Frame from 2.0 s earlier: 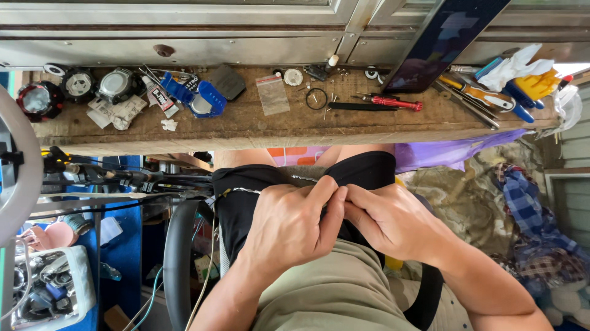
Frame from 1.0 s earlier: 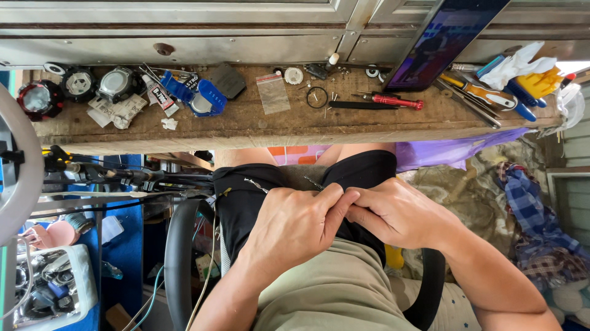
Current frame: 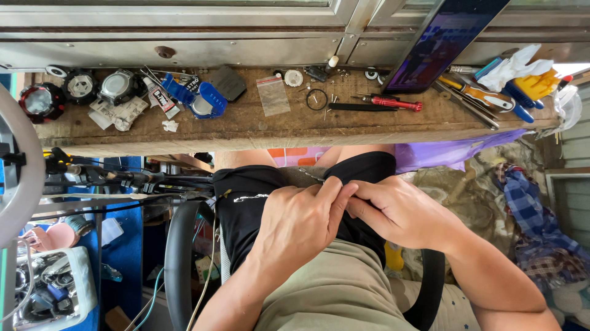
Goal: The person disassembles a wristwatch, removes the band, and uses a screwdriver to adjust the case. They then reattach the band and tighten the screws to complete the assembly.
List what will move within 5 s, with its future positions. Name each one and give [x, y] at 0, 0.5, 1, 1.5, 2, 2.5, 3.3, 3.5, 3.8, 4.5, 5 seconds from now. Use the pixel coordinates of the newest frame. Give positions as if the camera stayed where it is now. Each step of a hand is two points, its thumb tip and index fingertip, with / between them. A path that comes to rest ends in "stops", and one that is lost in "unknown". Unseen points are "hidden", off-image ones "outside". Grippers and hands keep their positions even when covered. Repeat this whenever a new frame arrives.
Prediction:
metal-band wristwatch: [315, 177] [325, 186] [311, 179] [319, 179] [338, 183] [339, 197] [317, 172] [317, 171] [318, 172] [321, 181] [319, 188]
red-handled pry knife: hidden [371, 188] [365, 187] [349, 191] [375, 182] [360, 184] [373, 163] [360, 168] [357, 176] [368, 189] [365, 197]
left hand: [352, 190]/[328, 204] [339, 190]/[339, 186] [317, 183]/[333, 160] [321, 185]/[337, 152] [338, 187]/[345, 163] [345, 205]/[340, 218] [314, 183]/[335, 180] [312, 182]/[336, 176] [309, 180]/[336, 178] [297, 190]/[343, 178] [294, 192]/[344, 183]
right hand: [348, 202]/[357, 214] [369, 196]/[369, 190] [359, 194]/[355, 180] [328, 201]/[335, 185] [355, 188]/[355, 179] [349, 191]/[347, 196] [373, 174]/[363, 146] [363, 176]/[355, 164] [355, 179]/[345, 164] [354, 186]/[358, 186] [356, 197]/[362, 192]

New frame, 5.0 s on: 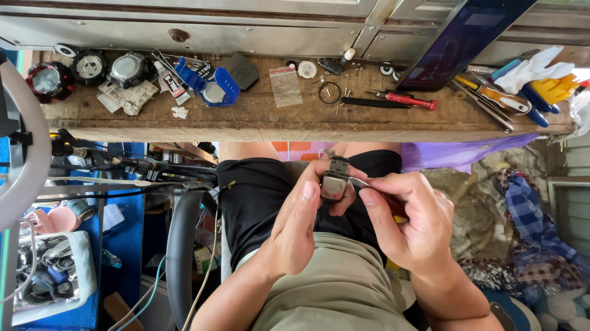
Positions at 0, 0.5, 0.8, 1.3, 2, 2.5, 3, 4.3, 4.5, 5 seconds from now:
metal-band wristwatch: [335, 180] [337, 183] [331, 186] [334, 178] [338, 176] [340, 175] [340, 175] [326, 165] [330, 164] [352, 170]
red-handled pry knife: [378, 193] [376, 196] [353, 190] hidden hidden hidden hidden hidden hidden hidden
left hand: [310, 183]/[359, 177] [327, 203]/[358, 182] [360, 199]/[346, 183] [350, 190]/[328, 194] [350, 181]/[338, 188] [356, 187]/[338, 188] [350, 184]/[340, 193] [351, 182]/[331, 193] [353, 185]/[333, 193] [358, 182]/[338, 195]
right hand: [369, 192]/[375, 187] [369, 198]/[375, 189] [363, 203]/[358, 189] [346, 211]/[357, 211] [352, 203]/[352, 207] [364, 201]/[361, 207] [360, 208]/[356, 212] [355, 202]/[358, 202] [356, 204]/[364, 212] [355, 201]/[360, 205]

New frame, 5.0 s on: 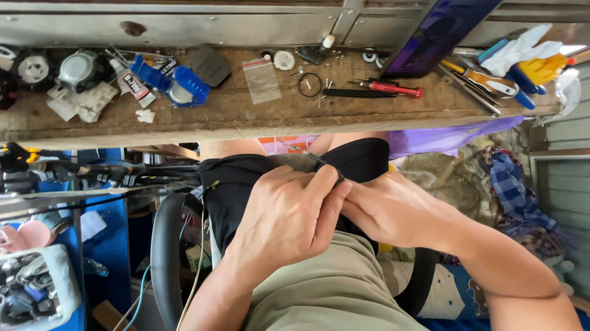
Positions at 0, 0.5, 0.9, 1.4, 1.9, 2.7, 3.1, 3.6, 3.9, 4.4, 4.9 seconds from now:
metal-band wristwatch: [336, 172] [317, 170] [286, 169] [287, 165] [281, 164] [292, 177] [332, 180] [342, 203] [344, 215] [347, 218] [327, 211]
red-handled pry knife: hidden hidden [459, 89] [446, 92] [455, 94] stops
left hand: [342, 185]/[322, 199] [319, 183]/[315, 188] [287, 183]/[305, 154] [293, 183]/[303, 169] [283, 173]/[306, 168] [291, 190]/[317, 174] [328, 222]/[344, 153] [343, 253]/[352, 179] [353, 269]/[365, 196] [359, 272]/[373, 199] [338, 249]/[356, 187]
right hand: [341, 201]/[347, 203] [410, 138]/[399, 137] [454, 112]/[460, 92] [453, 106]/[452, 88] [472, 92]/[476, 86] [427, 120]/[427, 119] [348, 197]/[347, 177] [380, 198]/[363, 193] [378, 207]/[364, 199] [383, 206]/[361, 194] [343, 213]/[337, 202]

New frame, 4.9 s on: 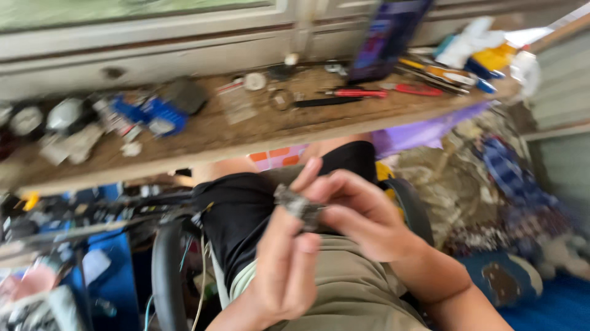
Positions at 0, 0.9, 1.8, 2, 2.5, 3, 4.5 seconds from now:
metal-band wristwatch: [302, 209] [246, 172] [262, 174] [265, 177] [280, 178] [263, 139] [276, 200]
silver precision screwdriver: [425, 49] [425, 49] [435, 48] [461, 38] outside hidden [368, 183]
left hand: [308, 239]/[321, 183] [235, 186]/[256, 174] [246, 188]/[276, 171] [247, 188]/[277, 164] [262, 190]/[294, 168] [264, 148]/[284, 131] [260, 225]/[308, 176]
right hand: [322, 210]/[315, 201] [543, 95]/[541, 88] [437, 56]/[445, 41] [456, 45]/[466, 34] [568, 0]/outside [309, 168]/[301, 171] [394, 178]/[380, 169]

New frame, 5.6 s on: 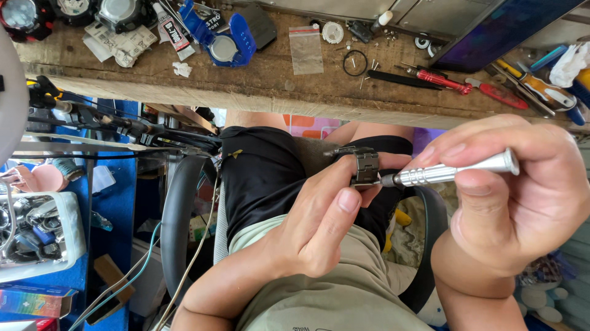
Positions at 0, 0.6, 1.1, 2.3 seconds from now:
metal-band wristwatch: [365, 167] [366, 166] [380, 168] [318, 149]
silver precision screwdriver: [449, 171] [432, 184] [433, 186] [346, 150]
left hand: [354, 188]/[403, 163] [381, 197]/[383, 179] [392, 195]/[384, 187] [338, 167]/[343, 151]
right hand: [476, 165]/[463, 157] [428, 181]/[430, 176] [426, 185]/[431, 179] [398, 42]/[401, 31]

